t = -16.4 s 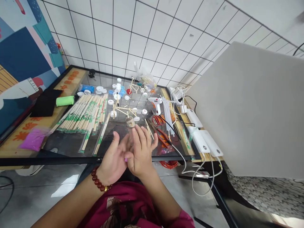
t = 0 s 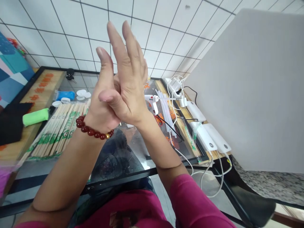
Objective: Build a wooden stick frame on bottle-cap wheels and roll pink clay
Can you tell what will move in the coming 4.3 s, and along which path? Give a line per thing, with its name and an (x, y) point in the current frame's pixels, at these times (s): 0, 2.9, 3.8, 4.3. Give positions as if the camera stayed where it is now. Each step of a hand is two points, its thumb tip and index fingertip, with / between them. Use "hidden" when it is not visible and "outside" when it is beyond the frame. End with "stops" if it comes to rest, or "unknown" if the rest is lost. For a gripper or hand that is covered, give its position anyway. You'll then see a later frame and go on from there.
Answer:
small pink clay ball: hidden (125, 98) (122, 97) (114, 86)
left hand: (99, 53)/(132, 27) (109, 74)/(136, 68) (100, 73)/(126, 69) (91, 62)/(122, 62)
right hand: (75, 92)/(104, 36) (124, 68)/(150, 10) (115, 74)/(112, 56) (109, 88)/(109, 85)

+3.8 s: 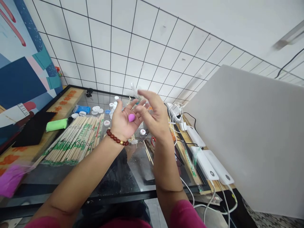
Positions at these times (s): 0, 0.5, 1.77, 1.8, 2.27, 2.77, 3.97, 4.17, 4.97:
small pink clay ball: (132, 117) (129, 110) (133, 117) (135, 116) (133, 114) (130, 111) (140, 120) (140, 120) (141, 123)
left hand: (119, 99)/(138, 98) (116, 93)/(136, 93) (121, 97)/(140, 96) (122, 99)/(139, 98) (110, 91)/(126, 91) (111, 87)/(130, 90) (146, 116)/(148, 103) (139, 107)/(144, 100) (130, 96)/(150, 96)
right hand: (134, 105)/(132, 93) (126, 111)/(125, 109) (134, 100)/(135, 92) (136, 99)/(136, 92) (126, 108)/(125, 106) (129, 109)/(128, 108) (145, 97)/(142, 90) (142, 98)/(140, 92) (138, 102)/(139, 88)

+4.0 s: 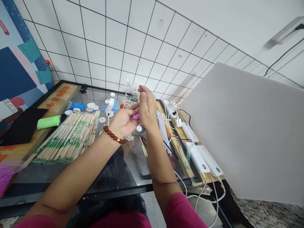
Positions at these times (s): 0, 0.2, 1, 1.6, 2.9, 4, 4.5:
small pink clay ball: (136, 117) (135, 117) (137, 120) hidden (127, 111) hidden (132, 119)
left hand: (141, 113)/(143, 99) (134, 103)/(139, 97) (126, 92)/(145, 92) (122, 88)/(143, 87) unknown
right hand: (140, 93)/(137, 86) (137, 94)/(136, 88) (133, 98)/(135, 84) (131, 100)/(132, 84) (125, 112)/(123, 110) (123, 101)/(122, 95) (145, 92)/(134, 88)

